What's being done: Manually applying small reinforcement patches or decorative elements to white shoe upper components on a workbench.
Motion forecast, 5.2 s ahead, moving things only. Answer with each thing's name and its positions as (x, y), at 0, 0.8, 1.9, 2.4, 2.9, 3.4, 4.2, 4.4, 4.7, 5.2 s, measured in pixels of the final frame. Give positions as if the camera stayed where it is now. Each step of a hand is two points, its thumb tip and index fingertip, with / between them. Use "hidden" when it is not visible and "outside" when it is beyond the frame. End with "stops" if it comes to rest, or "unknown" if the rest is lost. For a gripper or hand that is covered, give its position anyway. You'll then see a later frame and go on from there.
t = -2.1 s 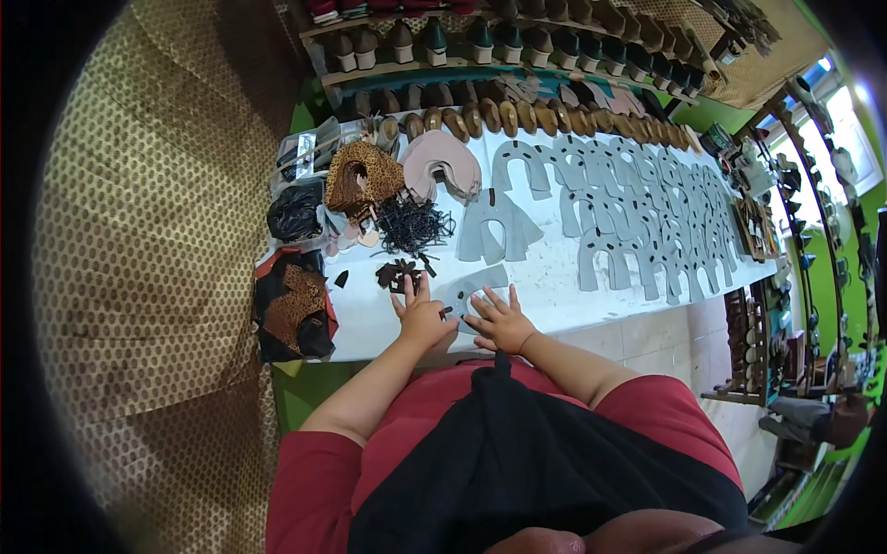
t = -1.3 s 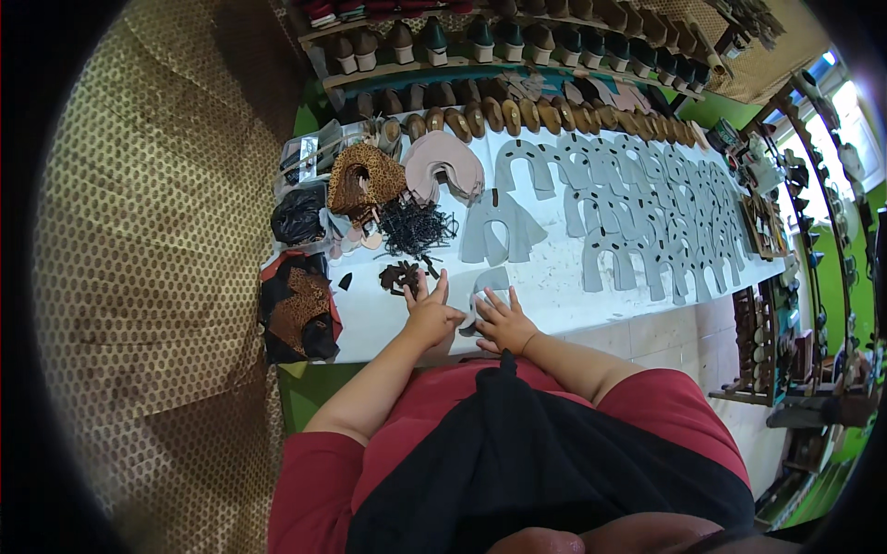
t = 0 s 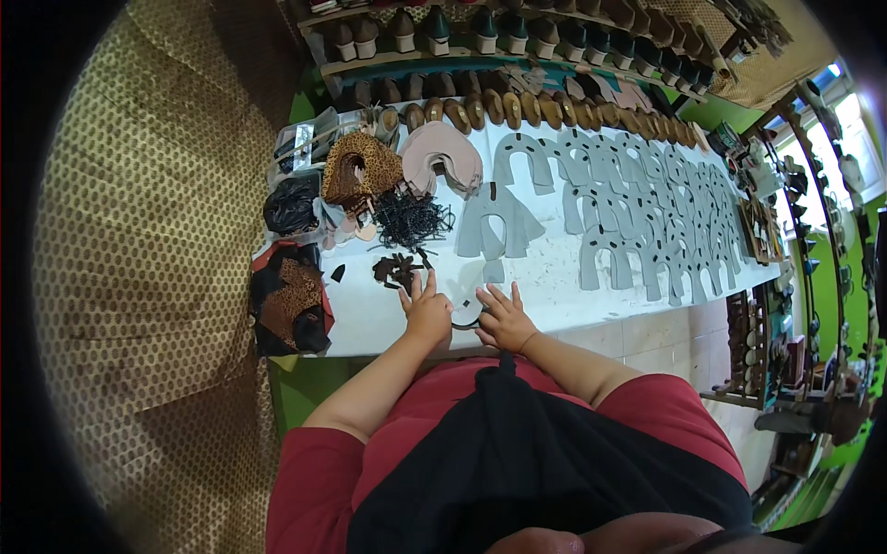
gray U-shaped shoe upper: (467, 298) (469, 298) (453, 297) stops
left hand: (449, 310)/(448, 312) (455, 310)/(445, 303) (438, 336)/(434, 296) (393, 343)/(366, 305) unknown
right hand: (480, 332)/(487, 321) (481, 332)/(485, 320) (478, 334)/(473, 298) (453, 324)/(454, 281) (464, 317)/(455, 294) (469, 317)/(447, 295) (473, 321)/(452, 294) (475, 334)/(449, 307) (465, 324)/(447, 293) (461, 328)/(439, 298)

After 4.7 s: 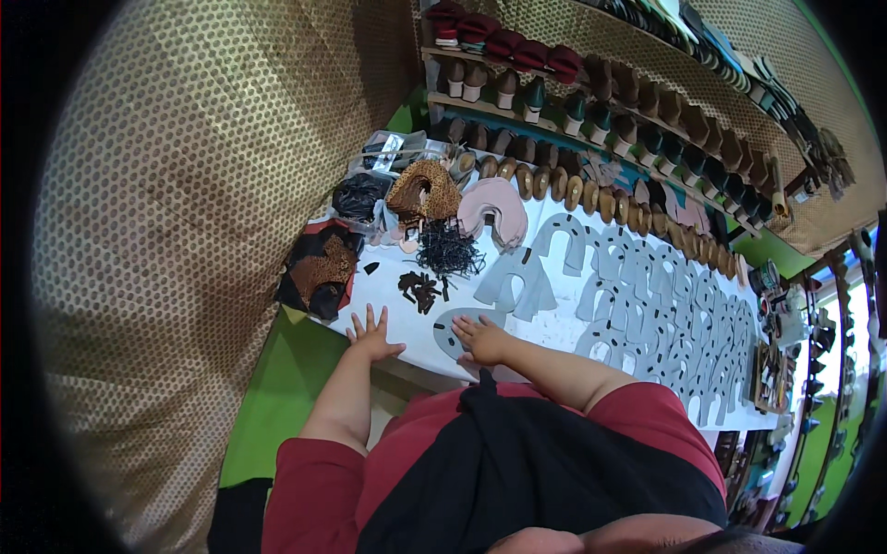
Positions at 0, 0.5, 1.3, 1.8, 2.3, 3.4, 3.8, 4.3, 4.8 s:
gray U-shaped shoe upper: (449, 328) (448, 328) (473, 327) (566, 266) stops
gray U-shaped shoe upper: (520, 269) (520, 269) (520, 269) (520, 269) (520, 269) (520, 269) (472, 326) (471, 336) (463, 336)
right hand: (456, 357)/(454, 326) (451, 359)/(445, 327) (477, 320)/(474, 314) (577, 264)/(580, 257) (562, 286)/(576, 264) (550, 317)/(541, 309) (462, 314)/(449, 296) (458, 334)/(452, 311) (437, 314)/(432, 308)

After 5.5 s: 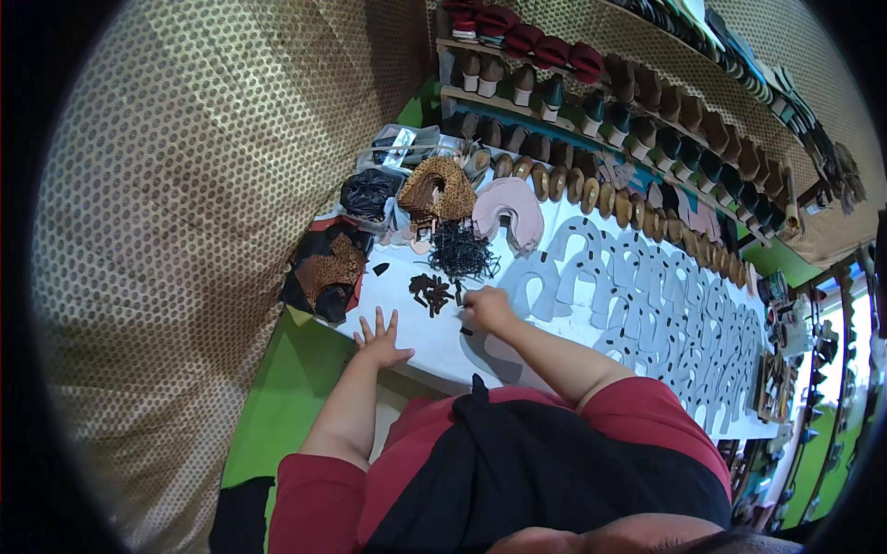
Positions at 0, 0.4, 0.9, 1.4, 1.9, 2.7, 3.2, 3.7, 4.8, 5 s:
small black patch: (464, 306) (486, 327) stops
right hand: (467, 312)/(465, 307) (496, 321)/(496, 318) (498, 324)/(499, 319) (498, 323)/(499, 317) (497, 348)/(488, 329) (495, 349)/(485, 331) (496, 349)/(483, 332) (496, 349)/(483, 332) (502, 351)/(493, 325) (500, 348)/(503, 323)

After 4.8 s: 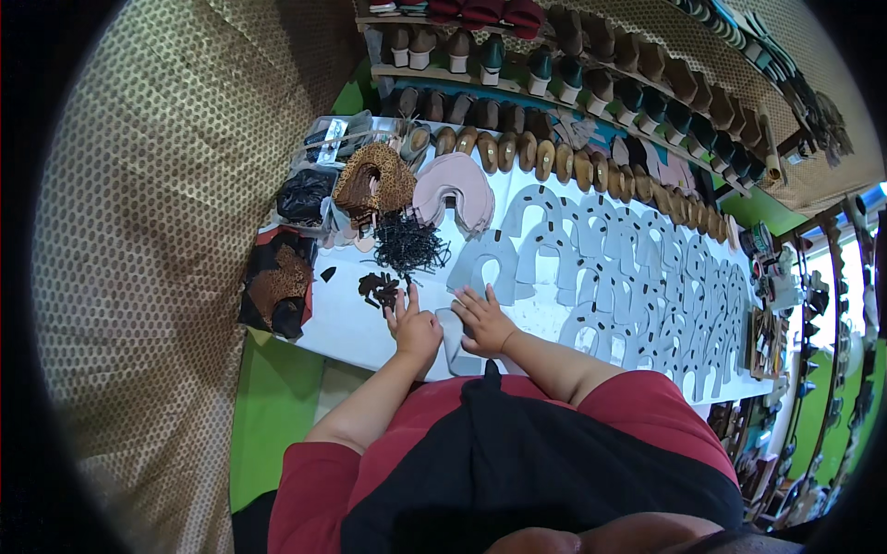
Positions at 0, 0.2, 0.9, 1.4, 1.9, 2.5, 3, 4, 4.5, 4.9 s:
gray U-shaped shoe upper: (453, 334) (449, 334) (440, 334) (446, 339) (437, 325) stops
small black patch: hidden hidden hidden hidden hidden hidden hidden (410, 335) (428, 338) (440, 342)
left hand: (436, 323)/(434, 325) (432, 324)/(430, 326) (423, 329)/(424, 329) (439, 344)/(440, 316) (434, 355)/(427, 315) (330, 330)/(311, 294) (321, 329)/(314, 294) (364, 341)/(374, 318) (377, 323)/(372, 321) (405, 354)/(424, 334)

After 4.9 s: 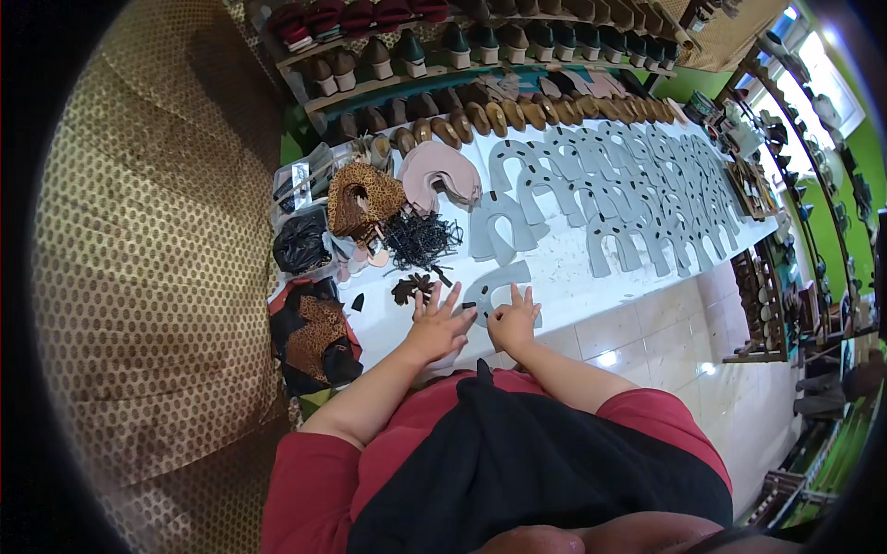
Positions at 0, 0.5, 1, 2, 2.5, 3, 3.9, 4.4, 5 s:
left hand: (465, 340)/(472, 312) (471, 345)/(481, 316) (469, 347)/(478, 318) (476, 315)/(461, 310) stops
right hand: (493, 317)/(494, 319) (494, 316)/(497, 315) (495, 315)/(497, 313) (500, 334)/(490, 315) stops

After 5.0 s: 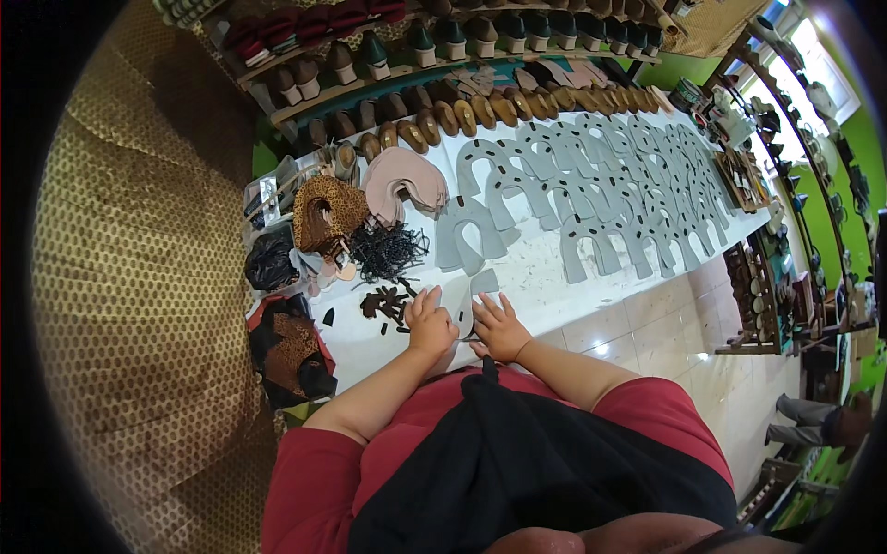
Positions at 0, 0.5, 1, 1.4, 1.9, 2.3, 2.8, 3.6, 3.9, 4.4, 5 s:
gray U-shaped shoe upper: (462, 310) (462, 311) (454, 307) (446, 308) (446, 308) (447, 301) (445, 300) (432, 302) (431, 309) stops
left hand: (450, 327)/(446, 323) (440, 318)/(437, 317) (447, 319)/(442, 292) (436, 323)/(426, 286) (355, 350)/(337, 318) (315, 370)/(286, 343) (361, 359)/(333, 331) (472, 322)/(446, 289) (469, 321)/(441, 289) unknown
right hand: (473, 344)/(476, 326) (475, 345)/(469, 318) (473, 346)/(462, 322) (473, 346)/(461, 315) (461, 334)/(452, 304) (465, 322)/(459, 312) (514, 295)/(496, 266) (613, 303)/(603, 255) (619, 292)/(602, 256) (615, 297)/(602, 257) (613, 297)/(602, 257)

